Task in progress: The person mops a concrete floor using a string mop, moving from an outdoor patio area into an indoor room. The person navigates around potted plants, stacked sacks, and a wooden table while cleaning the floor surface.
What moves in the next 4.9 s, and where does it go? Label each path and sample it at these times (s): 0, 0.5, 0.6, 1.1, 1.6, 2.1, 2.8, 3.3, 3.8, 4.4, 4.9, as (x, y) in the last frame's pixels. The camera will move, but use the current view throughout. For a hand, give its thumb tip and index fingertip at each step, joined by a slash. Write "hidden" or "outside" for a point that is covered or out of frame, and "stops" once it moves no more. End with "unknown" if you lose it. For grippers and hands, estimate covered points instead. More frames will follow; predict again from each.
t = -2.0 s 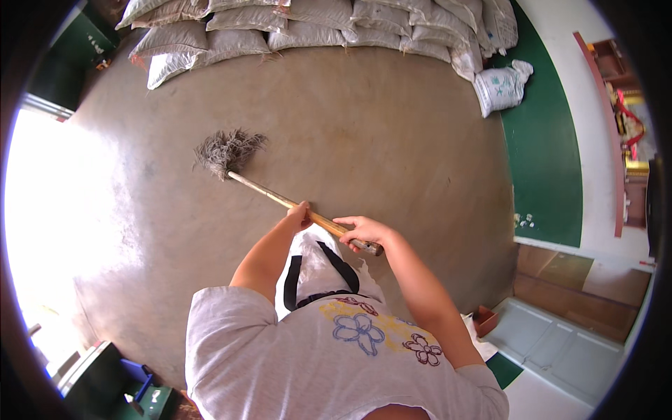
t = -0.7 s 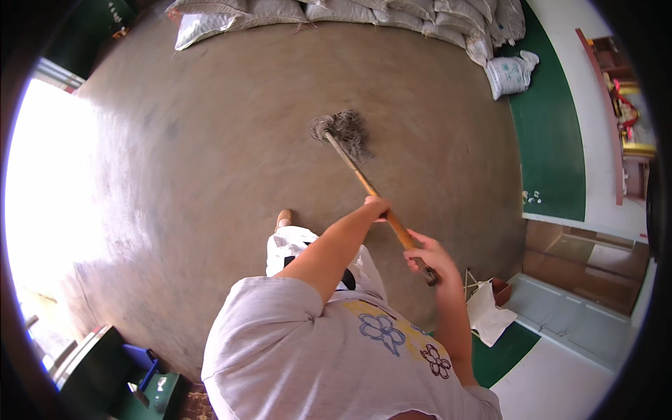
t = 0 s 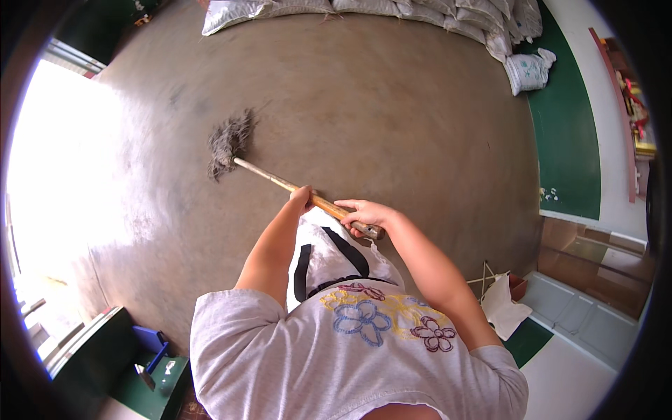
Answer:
string mop with wooden handle: (275, 180) (357, 200) (379, 204) (430, 209) (393, 173) (374, 179) (429, 276) (421, 292) (380, 267) (255, 231) (214, 265)
left hand: (313, 188)/(312, 191) (379, 218)/(376, 222) (396, 224)/(392, 228) (426, 245)/(422, 246) (402, 215)/(397, 217) (379, 218)/(375, 218) (404, 286)/(402, 284) (385, 283)/(385, 280) (347, 243)/(350, 241) (250, 190)/(254, 187) (216, 221)/(221, 218)
right hand: (345, 222)/(337, 203) (414, 270)/(410, 249) (426, 278)/(424, 258) (423, 286)/(431, 272) (417, 262)/(421, 242) (399, 271)/(401, 252) (409, 326)/(414, 318) (407, 289)/(401, 293) (355, 244)/(353, 251) (242, 158)/(237, 171) (211, 209)/(206, 214)

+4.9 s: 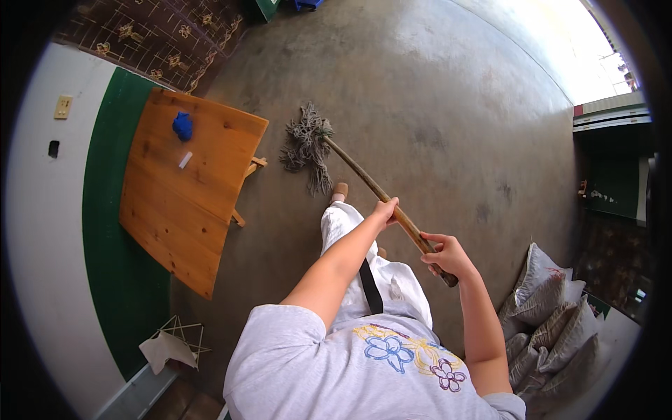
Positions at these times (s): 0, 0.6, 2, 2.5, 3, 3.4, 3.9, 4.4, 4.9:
string mop with wooden handle: (361, 173) (302, 94) (504, 170) (444, 75) (371, 45) (403, 48) (475, 34) (522, 51) (541, 85)
left hand: (398, 200)/(396, 205) (323, 123)/(318, 129) (487, 206)/(478, 205) (444, 118)/(437, 123) (387, 81)/(384, 85) (412, 76)/(410, 82) (477, 60)/(476, 63) (513, 75)/(510, 75) (524, 102)/(518, 100)
right hand: (425, 259)/(422, 236) (339, 143)/(341, 135) (482, 214)/(485, 217) (439, 126)/(444, 128) (413, 76)/(415, 82) (464, 68)/(452, 63) (523, 55)/(514, 54) (544, 62)/(538, 65) (538, 78)/(535, 86)

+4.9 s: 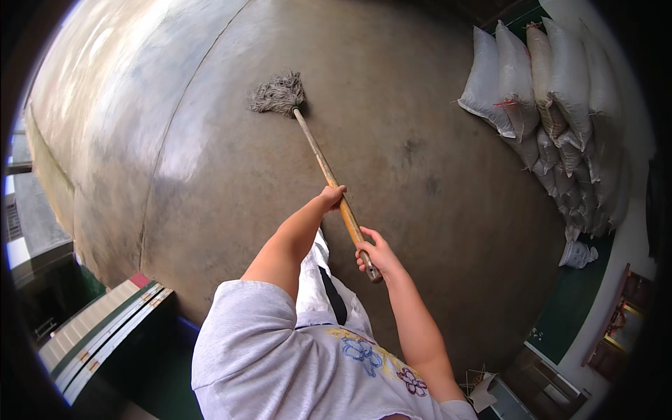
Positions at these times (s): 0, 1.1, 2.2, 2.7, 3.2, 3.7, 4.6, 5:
string mop with wooden handle: (319, 156) (305, 252) (179, 260) (226, 220) (349, 224) (397, 258) (195, 208) (170, 222)
left hand: (348, 188)/(344, 195) (332, 275)/(328, 279) (224, 252)/(228, 258) (266, 228)/(267, 233) (357, 256)/(351, 257) (377, 285)/(370, 281) (227, 227)/(224, 234) (203, 230)/(202, 237)
right hand: (360, 244)/(362, 230) (324, 353)/(334, 323) (224, 313)/(219, 287) (279, 299)/(275, 273) (344, 322)/(355, 303) (338, 324)/(341, 325) (201, 293)/(205, 294) (193, 287)/(196, 287)

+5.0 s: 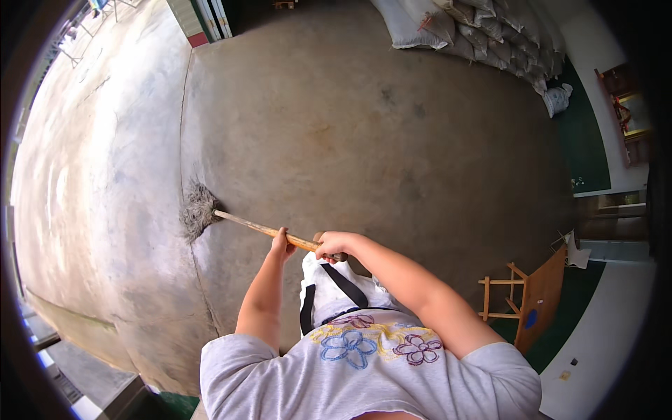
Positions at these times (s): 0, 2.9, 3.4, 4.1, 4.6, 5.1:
string mop with wooden handle: (254, 226) (204, 347) (152, 330) (134, 346) (136, 361) (116, 353)
left hand: (286, 226)/(289, 233) (222, 314)/(226, 317) (171, 303)/(174, 303) (138, 313)/(140, 313) (138, 334)/(141, 332) (119, 330)/(120, 328)
right hand: (319, 257)/(321, 257) (231, 341)/(231, 337) (161, 325)/(154, 322) (114, 312)/(116, 319) (113, 328)/(116, 333) (96, 330)/(100, 329)

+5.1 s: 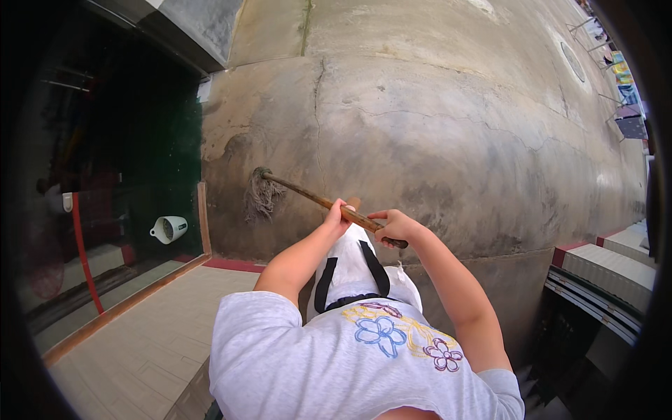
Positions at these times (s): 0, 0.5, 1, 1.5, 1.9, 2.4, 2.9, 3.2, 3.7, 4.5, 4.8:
string mop with wooden handle: (304, 192) (376, 114) (432, 162) (448, 302) (451, 339) (488, 295) (483, 199) (456, 165) (456, 249) (404, 375) (389, 389)
left hand: (345, 201)/(347, 204) (390, 151)/(387, 153) (424, 205)/(419, 204) (413, 334)/(409, 331) (416, 348)/(414, 346) (456, 313)/(456, 312) (458, 226)/(455, 224) (437, 181)/(435, 180) (438, 253)/(430, 257) (375, 357)/(378, 352) (374, 364)/(371, 368)
right hand: (380, 240)/(370, 219) (396, 197)/(402, 176) (423, 250)/(430, 236) (400, 372)/(408, 361) (404, 365)/(411, 362) (440, 334)/(453, 326) (450, 265)/(461, 248) (450, 230)/(456, 211) (440, 303)/(442, 288) (369, 376)/(369, 371) (384, 377)/(379, 377)

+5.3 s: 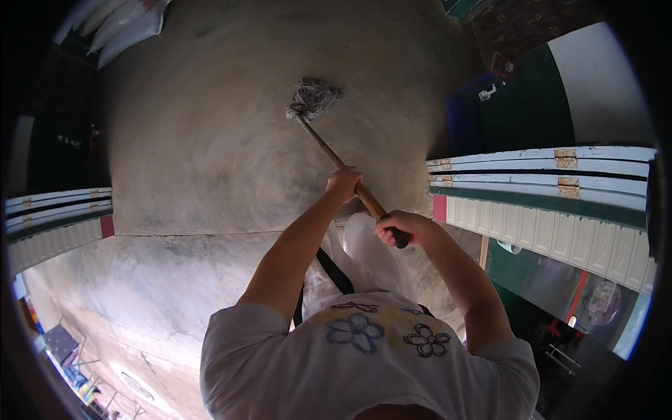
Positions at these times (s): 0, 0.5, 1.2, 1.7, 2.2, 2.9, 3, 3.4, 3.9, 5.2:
string mop with wooden handle: (329, 151) (353, 208) (440, 322) (468, 301) (479, 277) (414, 290) (407, 292) (443, 297) (493, 303) (533, 256)
left hand: (357, 191)/(358, 183) (359, 238)/(362, 236) (406, 342)/(409, 341) (434, 308)/(436, 310) (458, 271)/(456, 270) (385, 254)/(382, 255) (381, 250)/(376, 253) (417, 259)/(414, 265) (466, 284)/(468, 288) (521, 267)/(518, 256)
right hand: (377, 230)/(386, 228) (393, 281)/(391, 280) (418, 384)/(415, 377) (441, 339)/(441, 334) (464, 286)/(458, 285) (418, 251)/(410, 253) (422, 249)/(417, 249) (478, 269)/(475, 269) (512, 293)/(509, 291) (549, 261)/(551, 253)

